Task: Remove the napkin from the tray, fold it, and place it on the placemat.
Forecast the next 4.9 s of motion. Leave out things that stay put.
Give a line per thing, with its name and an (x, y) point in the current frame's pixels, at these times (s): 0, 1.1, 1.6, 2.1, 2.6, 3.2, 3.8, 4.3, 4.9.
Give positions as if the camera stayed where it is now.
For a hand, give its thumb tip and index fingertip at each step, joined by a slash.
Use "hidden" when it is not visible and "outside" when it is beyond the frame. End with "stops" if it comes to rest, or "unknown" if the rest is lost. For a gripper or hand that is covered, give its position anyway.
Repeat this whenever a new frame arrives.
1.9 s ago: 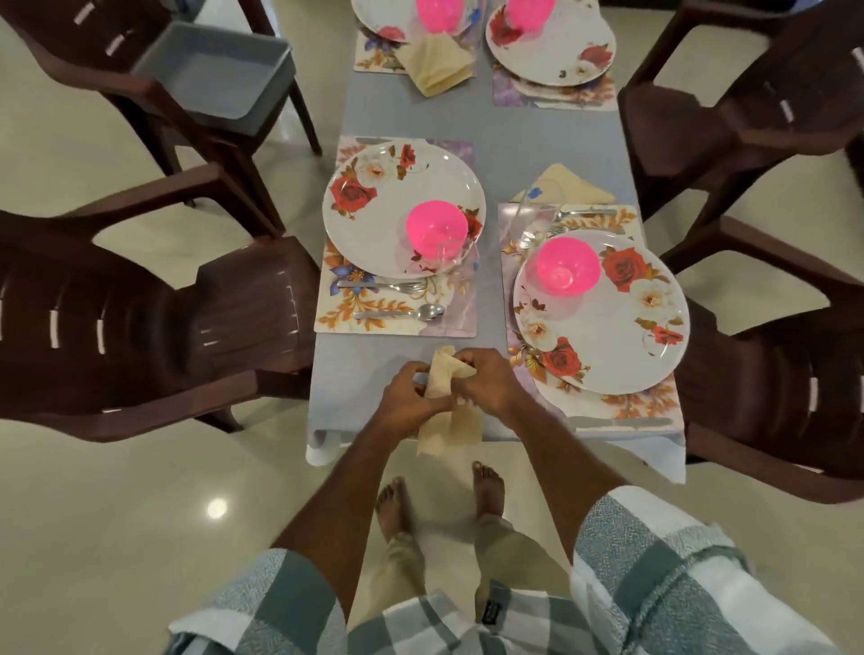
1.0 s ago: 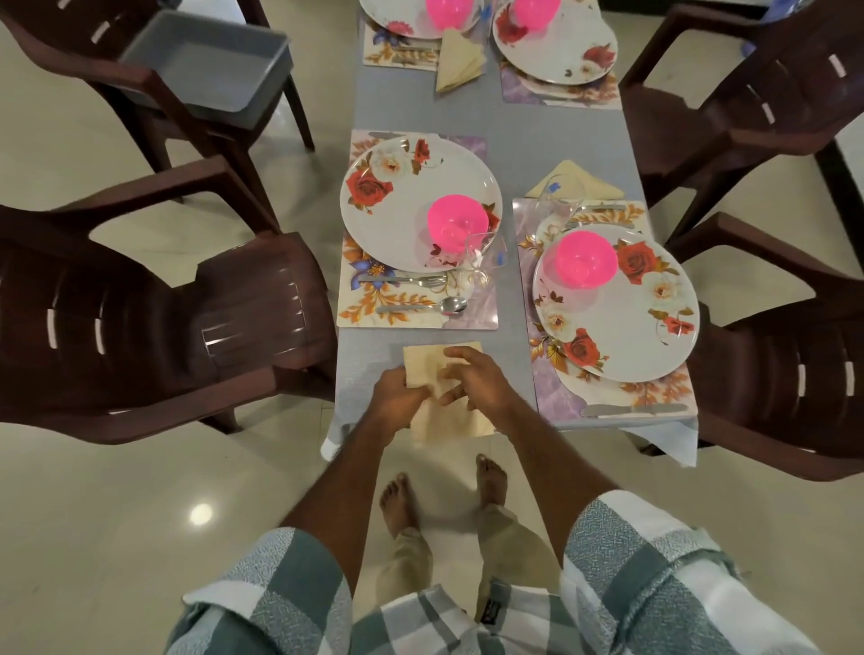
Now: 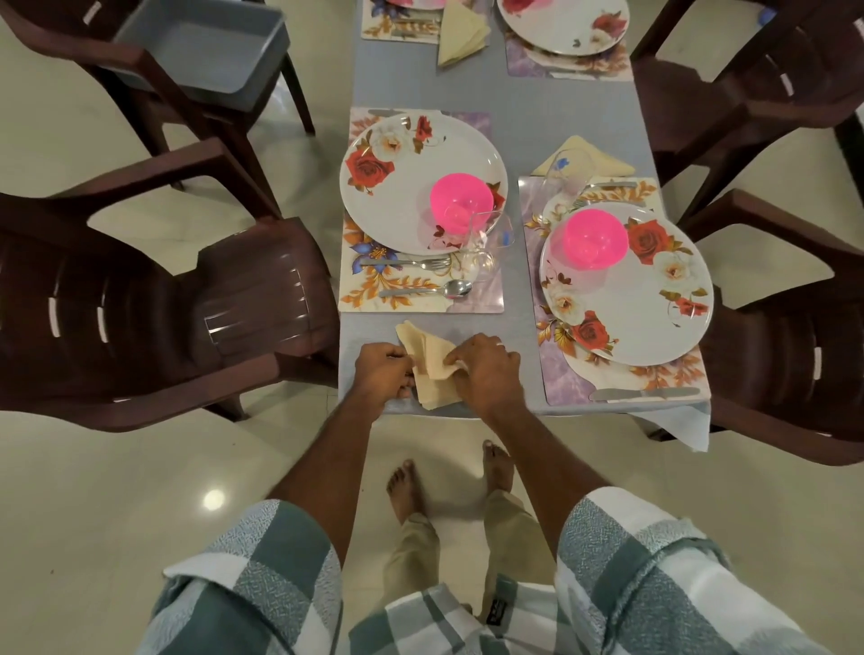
beige cloth napkin: (432, 365) (431, 348) (435, 342) (419, 341) (419, 336) (410, 332) (435, 335) (422, 337) (400, 331)
left hand: (411, 362)/(413, 363) (394, 331)/(390, 320) (404, 350)/(406, 329) (363, 321)/(366, 310) (348, 337)/(350, 308) (346, 341)/(348, 319) (400, 328)/(403, 325) (397, 314)/(397, 293) (368, 312)/(375, 294)
right hand: (456, 371)/(447, 361) (457, 338)/(459, 326) (467, 334)/(472, 319) (447, 339)/(448, 326) (435, 361)/(428, 338) (426, 347)/(430, 322) (486, 335)/(481, 315) (454, 312)/(447, 293) (432, 319)/(429, 302)

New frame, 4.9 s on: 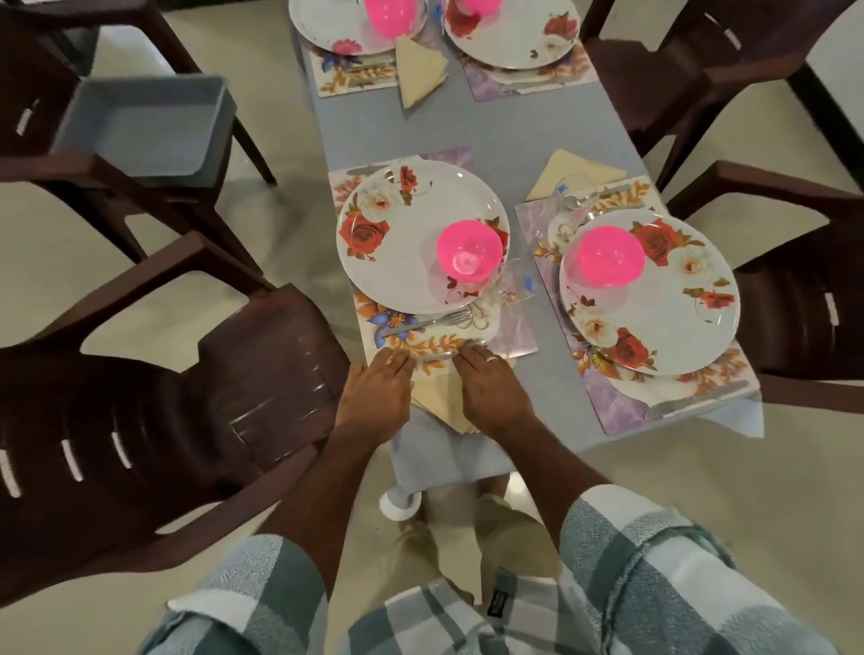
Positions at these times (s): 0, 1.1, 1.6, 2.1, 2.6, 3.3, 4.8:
beige cloth napkin: (443, 400) (462, 397) stops
left hand: (404, 387)/(405, 364) (421, 363)/(421, 342) (520, 366)/(506, 373) (630, 413)/(624, 409) (659, 420)/(642, 405) (606, 300)/(607, 313) (597, 237)/(594, 256)
right hand: (472, 380)/(462, 359) (510, 373)/(504, 344) (589, 395)/(582, 367) (722, 423)/(706, 410) (708, 418)/(686, 387) (693, 294)/(672, 284) (631, 201)/(619, 205)

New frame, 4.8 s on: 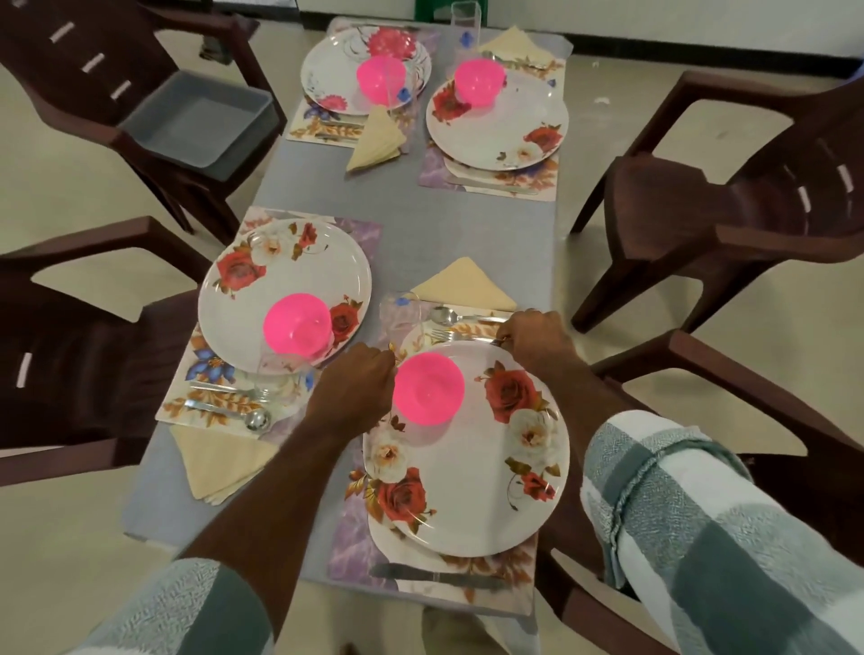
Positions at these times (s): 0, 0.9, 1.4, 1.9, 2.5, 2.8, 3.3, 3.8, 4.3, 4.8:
left hand: (393, 364)/(381, 382) (385, 359)/(379, 372) (366, 349)/(360, 361) (357, 350)/(351, 363) (358, 383)/(350, 399) (310, 395)/(304, 403) (28, 500)/(20, 437) outside outside outside
right hand: (509, 338)/(499, 337) (490, 317)/(485, 320) (408, 348)/(406, 285) (385, 332)/(392, 288) (436, 379)/(447, 361) (404, 376)/(417, 349) (123, 466)/(137, 411) outside outside outside

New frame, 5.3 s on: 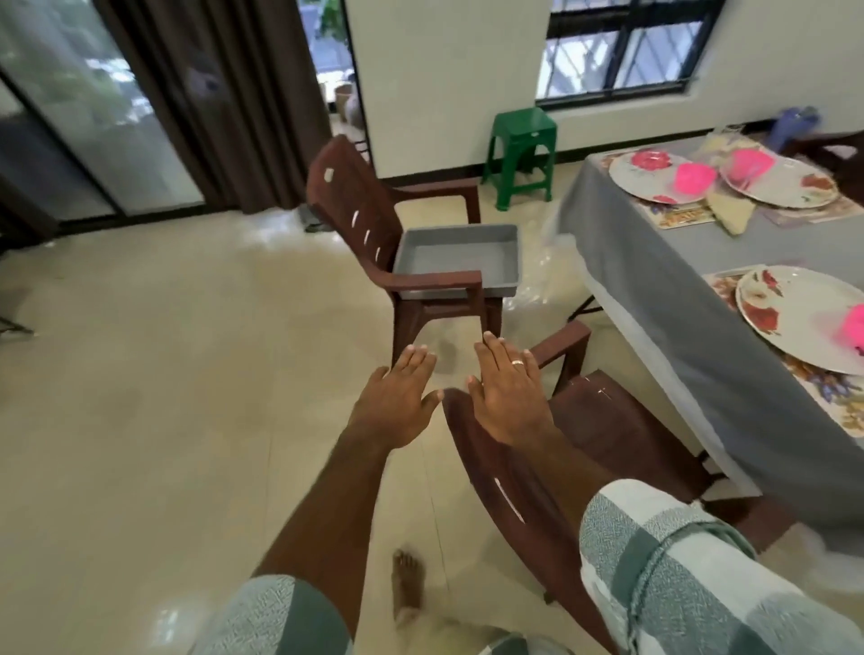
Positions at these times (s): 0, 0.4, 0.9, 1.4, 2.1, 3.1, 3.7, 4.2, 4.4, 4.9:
beige cloth napkin: (730, 211) (730, 211) (730, 211) (730, 211) (730, 211) (727, 217) (712, 219) stops
left hand: (439, 385)/(430, 348) (433, 282)/(436, 254) (488, 213)/(501, 194) (539, 151)/(554, 134) (636, 169)/(646, 161) (703, 196)/(696, 202) (686, 224)/(684, 216) (686, 215)/(686, 210) stops
right hand: (473, 376)/(479, 345) (464, 295)/(480, 272) (526, 231)/(550, 220) (571, 180)/(598, 168) (666, 200)/(677, 199) (724, 222)/(730, 234) (698, 225)/(711, 225) (695, 227)/(711, 225) (690, 225)/(711, 227) (693, 222)/(718, 222)

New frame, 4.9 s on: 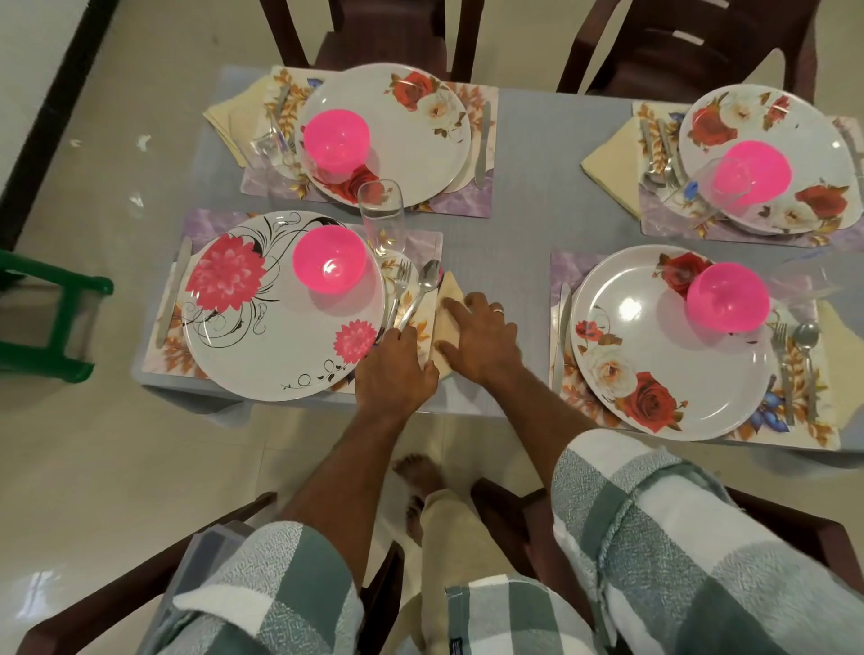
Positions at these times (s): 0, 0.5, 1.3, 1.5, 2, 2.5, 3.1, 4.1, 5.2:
beige cloth napkin: (450, 317) (452, 342) (456, 334) (452, 335) (434, 344) stops
steel spoon: (424, 286) (424, 286) (424, 286) (424, 286) (416, 308) (419, 318) (415, 327) (425, 277) (425, 277)
left hand: (432, 359)/(411, 338) (427, 361)/(414, 338) (428, 379)/(416, 362) (413, 374)/(404, 353) (386, 379)/(395, 358) (386, 370)/(391, 335) (384, 365)/(389, 334) (302, 270)/(298, 227) (286, 301)/(289, 297)
right hand: (436, 343)/(449, 302) (455, 317)/(445, 289) (485, 326)/(487, 326) (472, 318)/(487, 305) (409, 300)/(413, 291) (404, 296)/(403, 287) (405, 296)/(398, 285) (373, 231)/(388, 169) (353, 301)/(360, 259)

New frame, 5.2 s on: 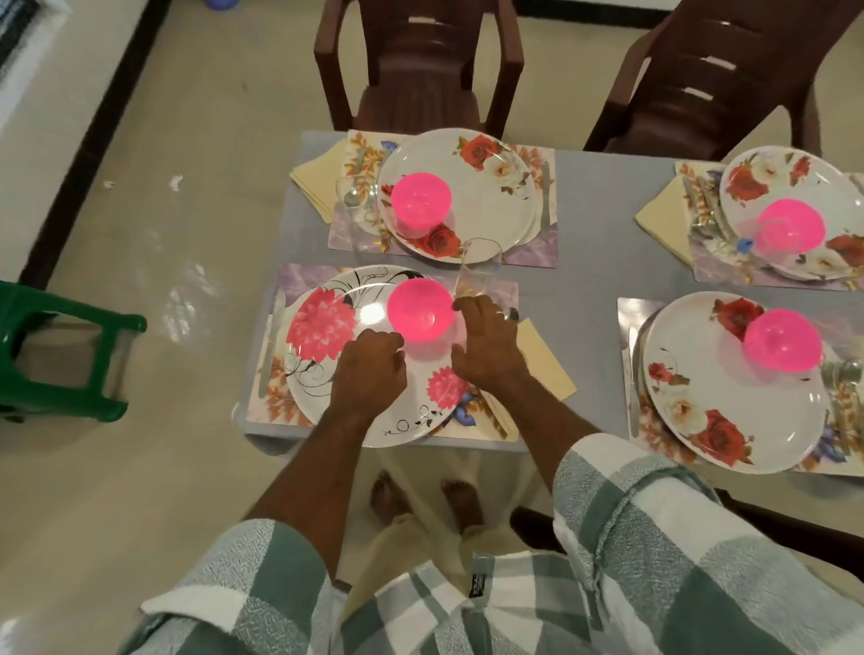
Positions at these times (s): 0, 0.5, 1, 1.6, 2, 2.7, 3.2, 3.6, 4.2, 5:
beige cloth napkin: (540, 365) (527, 367) (520, 383) (529, 378) (530, 378) (527, 382) (558, 384) (559, 390) (550, 397) (557, 388)
left hand: (397, 354)/(395, 350) (471, 393)/(466, 394) (484, 413)/(483, 403) (525, 402)/(499, 402) (528, 394)/(486, 396) (513, 391)/(498, 384) (532, 412)/(535, 397) (550, 414)/(531, 397) (497, 450)/(499, 419) (511, 431)/(522, 412)
right hand: (455, 352)/(459, 313) (477, 414)/(503, 374) (524, 389)/(547, 360) (529, 410)/(556, 370) (539, 411)/(557, 369) (540, 410)/(548, 376) (574, 366)/(561, 375) (558, 396)/(565, 375) (534, 436)/(529, 395) (536, 436)/(519, 402)

